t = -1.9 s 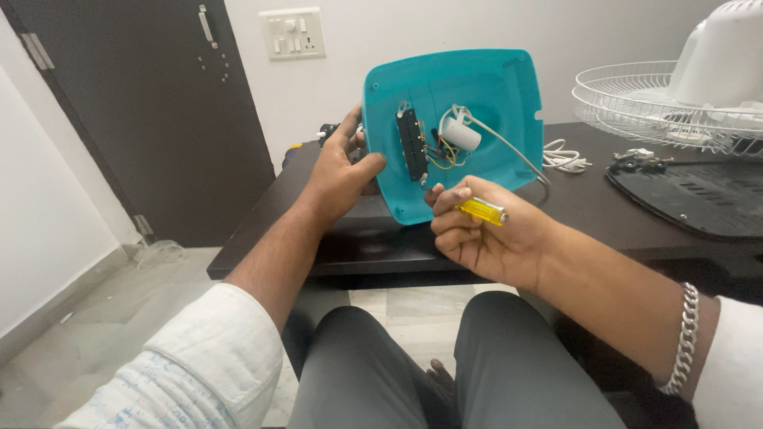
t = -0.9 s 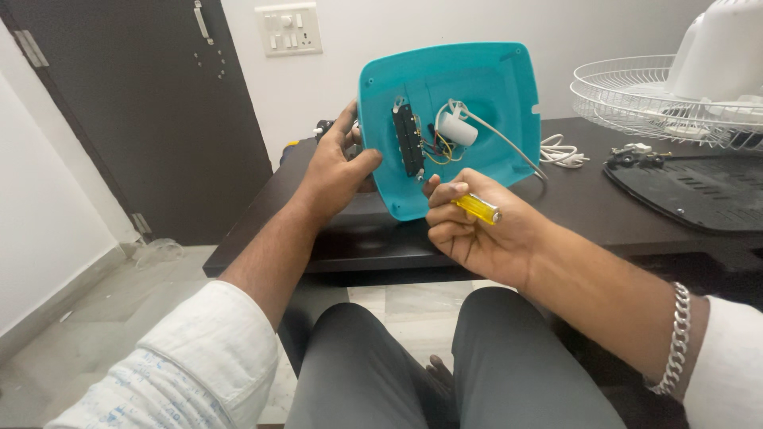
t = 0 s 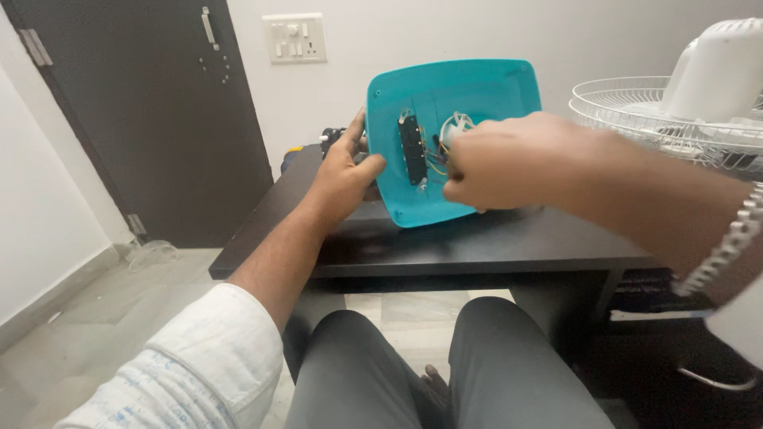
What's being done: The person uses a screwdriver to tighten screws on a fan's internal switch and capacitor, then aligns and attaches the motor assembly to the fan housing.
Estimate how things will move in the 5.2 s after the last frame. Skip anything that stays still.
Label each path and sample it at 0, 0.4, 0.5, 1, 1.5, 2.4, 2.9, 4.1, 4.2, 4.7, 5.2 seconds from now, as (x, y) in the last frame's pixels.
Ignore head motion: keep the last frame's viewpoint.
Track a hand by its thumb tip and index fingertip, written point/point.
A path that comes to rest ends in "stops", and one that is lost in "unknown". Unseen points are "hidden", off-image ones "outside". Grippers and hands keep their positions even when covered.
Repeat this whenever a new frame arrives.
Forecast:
yellow screwdriver: (467, 174) (462, 158) (461, 153) (434, 167) (429, 178) (557, 144) (745, 164) (676, 152) (646, 142) (485, 131) (474, 138)
small silver screw: hidden hidden hidden (410, 179) (406, 186) (533, 143) hidden (685, 225) stops
left hand: (381, 160)/(368, 102) (361, 150)/(332, 95) (358, 140)/(321, 76) (404, 199)/(405, 185) (407, 188)/(395, 184) (523, 155)/(519, 145) (663, 200)/(676, 177) (581, 144)/(589, 123) (535, 117)/(542, 96) (434, 138)/(421, 105) (441, 142)/(424, 125)
right hand: (468, 190)/(487, 201) (464, 134)/(463, 150) (442, 161)/(449, 161) (413, 180)/(425, 175) (410, 188)/(414, 188) (522, 154)/(513, 155) (697, 186)/(704, 190) (659, 173)/(678, 146) (637, 158)/(634, 139) (491, 141)/(480, 127) (479, 146)/(473, 132)

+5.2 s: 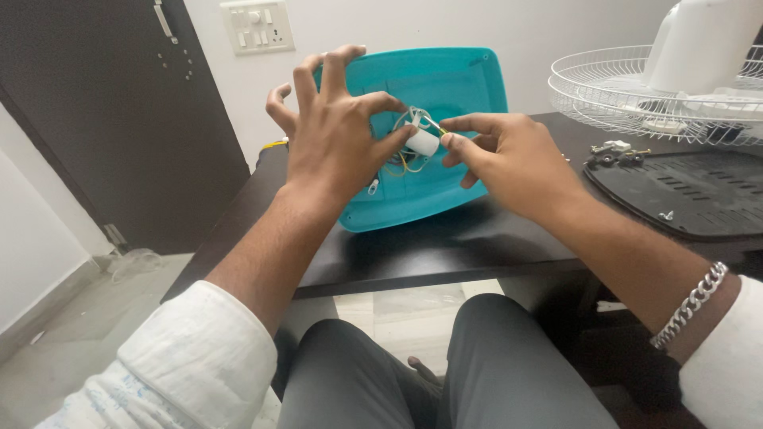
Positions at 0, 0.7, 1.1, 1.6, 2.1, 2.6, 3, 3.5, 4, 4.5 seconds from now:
teal fan base housing: (414, 137) (414, 137) (431, 140) (431, 138) (429, 137) (409, 129) (403, 132) (400, 134) stops
yellow screwdriver: (445, 133) (447, 127) (485, 129) (483, 127) (474, 110) hidden hidden hidden (500, 122) (490, 122)
left hand: (411, 139)/(392, 122) (402, 103)/(391, 55) (390, 89)/(396, 49) (387, 87)/(397, 52) (387, 66)/(404, 41) (359, 59)/(375, 41) (354, 63)/(370, 47) (355, 61)/(371, 45) (361, 65)/(364, 48) (367, 57)/(364, 52)
right hand: (450, 143)/(444, 127) (456, 130)/(445, 120) (480, 120)/(465, 115) (478, 118)/(463, 112) (473, 111)/(465, 133) (448, 99)/(445, 120) (454, 99)/(467, 110) (464, 108)/(466, 117) (475, 128)/(480, 115) (476, 97)/(443, 121)

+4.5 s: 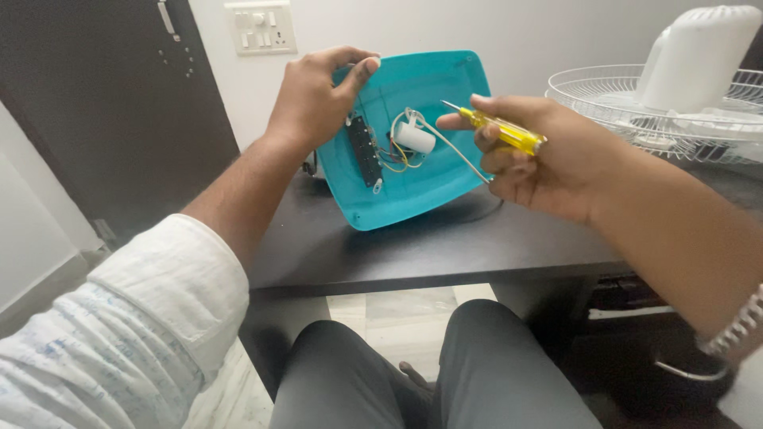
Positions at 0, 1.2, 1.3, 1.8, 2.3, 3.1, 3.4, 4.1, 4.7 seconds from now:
yellow screwdriver: (495, 126) (458, 128) (459, 128) (462, 100) (473, 103) (492, 108) (516, 149) (469, 119) (468, 121)
left hand: (377, 60)/(374, 56) (375, 65)/(370, 58) (376, 64)/(372, 57) (371, 62)/(374, 54) (367, 63)/(370, 55) (368, 66)/(363, 56) (389, 77)/(385, 48) (410, 129)/(406, 107) (413, 126)/(411, 108)
right hand: (483, 102)/(449, 124) (440, 112)/(424, 131) (438, 110)/(425, 130) (434, 104)/(424, 125) (456, 115)/(470, 116) (481, 116)/(467, 106) (513, 168)/(501, 138) (462, 128)/(458, 104) (457, 127)/(460, 110)

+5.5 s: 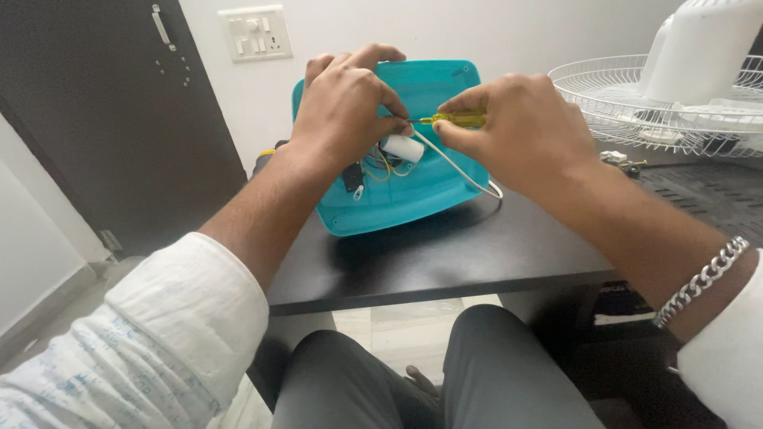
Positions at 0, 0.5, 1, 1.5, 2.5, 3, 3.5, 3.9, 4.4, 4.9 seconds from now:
yellow screwdriver: (455, 120) (453, 117) (450, 104) (434, 112) (440, 106) (434, 110) (440, 105) (440, 110) (444, 111) (433, 111)
left hand: (408, 134)/(406, 115) (406, 133)/(408, 112) (407, 133)/(407, 112) (398, 132)/(404, 102) (350, 72)/(347, 68) (347, 75)/(347, 71) (350, 77)/(346, 71) (349, 75)/(342, 69) (344, 79)/(339, 74) (344, 78)/(339, 75)
right hand: (443, 131)/(452, 113) (438, 128)/(450, 110) (438, 120)/(441, 100) (446, 106)/(450, 106) (448, 106)/(457, 103) (446, 110)/(442, 103) (466, 107)/(430, 106) (446, 101)/(450, 92) (452, 105)/(466, 111) (452, 111)/(447, 107)

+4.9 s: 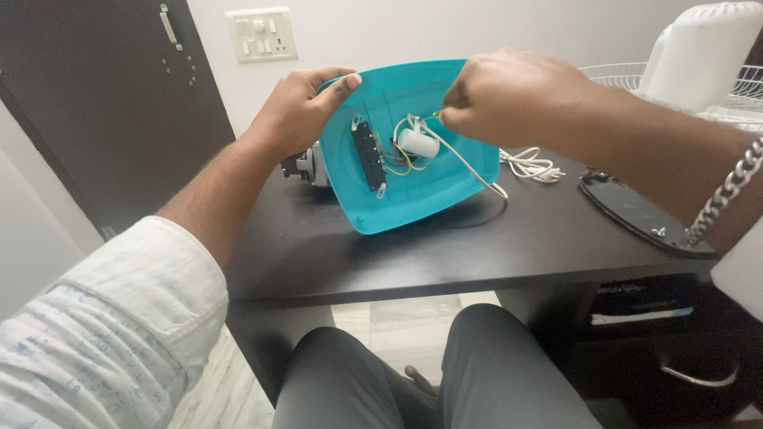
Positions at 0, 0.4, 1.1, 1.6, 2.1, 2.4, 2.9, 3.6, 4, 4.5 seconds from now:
yellow screwdriver: (440, 114) (445, 118) (441, 105) (441, 112) (447, 103) (455, 104) (449, 108) (453, 108) (457, 97) (458, 89)
right hand: (458, 114)/(453, 111) (444, 125)/(434, 113) (441, 114)/(435, 109) (450, 97)/(448, 84) (447, 112)/(435, 98) (455, 117)/(447, 99) (442, 113)/(440, 100) (448, 111)/(445, 97) (455, 110)/(440, 82) (429, 109)/(451, 89)

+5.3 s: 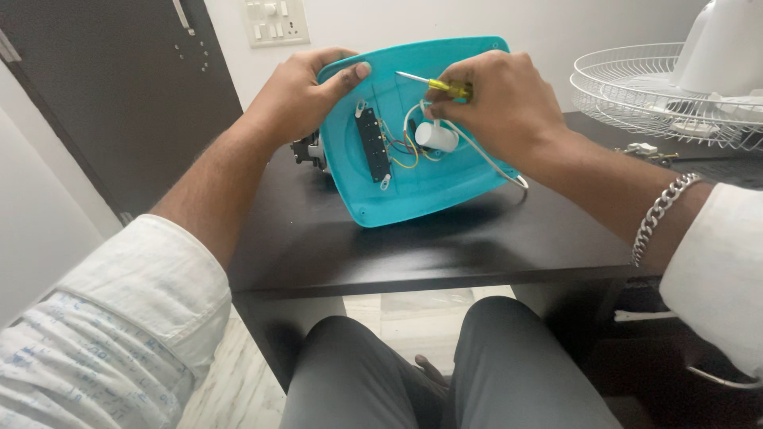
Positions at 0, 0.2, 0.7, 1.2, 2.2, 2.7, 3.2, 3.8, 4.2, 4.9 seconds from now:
yellow screwdriver: (446, 87) (448, 91) (478, 69) (496, 94) (521, 121) (512, 134) (535, 128) (746, 169) (750, 169) (522, 127)
white cylindrical capacitor: (436, 136) (439, 138) (440, 134) (451, 159) (456, 155) (451, 163) (459, 166) (454, 183) (451, 194) (451, 194)
small silver screw: hidden hidden hidden hidden (470, 151) (460, 161) (491, 161) (690, 209) (683, 230) hidden
left hand: (367, 71)/(360, 62) (363, 71)/(358, 66) (362, 74)/(357, 65) (378, 85)/(356, 40) (470, 163)/(466, 143) (463, 168)/(462, 148) (466, 166)/(465, 153) (465, 202)/(477, 177) (464, 158)/(444, 136) (399, 180)/(344, 121)
right hand: (431, 112)/(433, 99) (436, 110)/(436, 102) (442, 109)/(448, 92) (461, 140)/(463, 124) (479, 153)/(484, 145) (471, 163)/(481, 160) (495, 159)/(507, 161) (696, 209)/(702, 214) (692, 206)/(708, 214) (500, 130)/(485, 128)

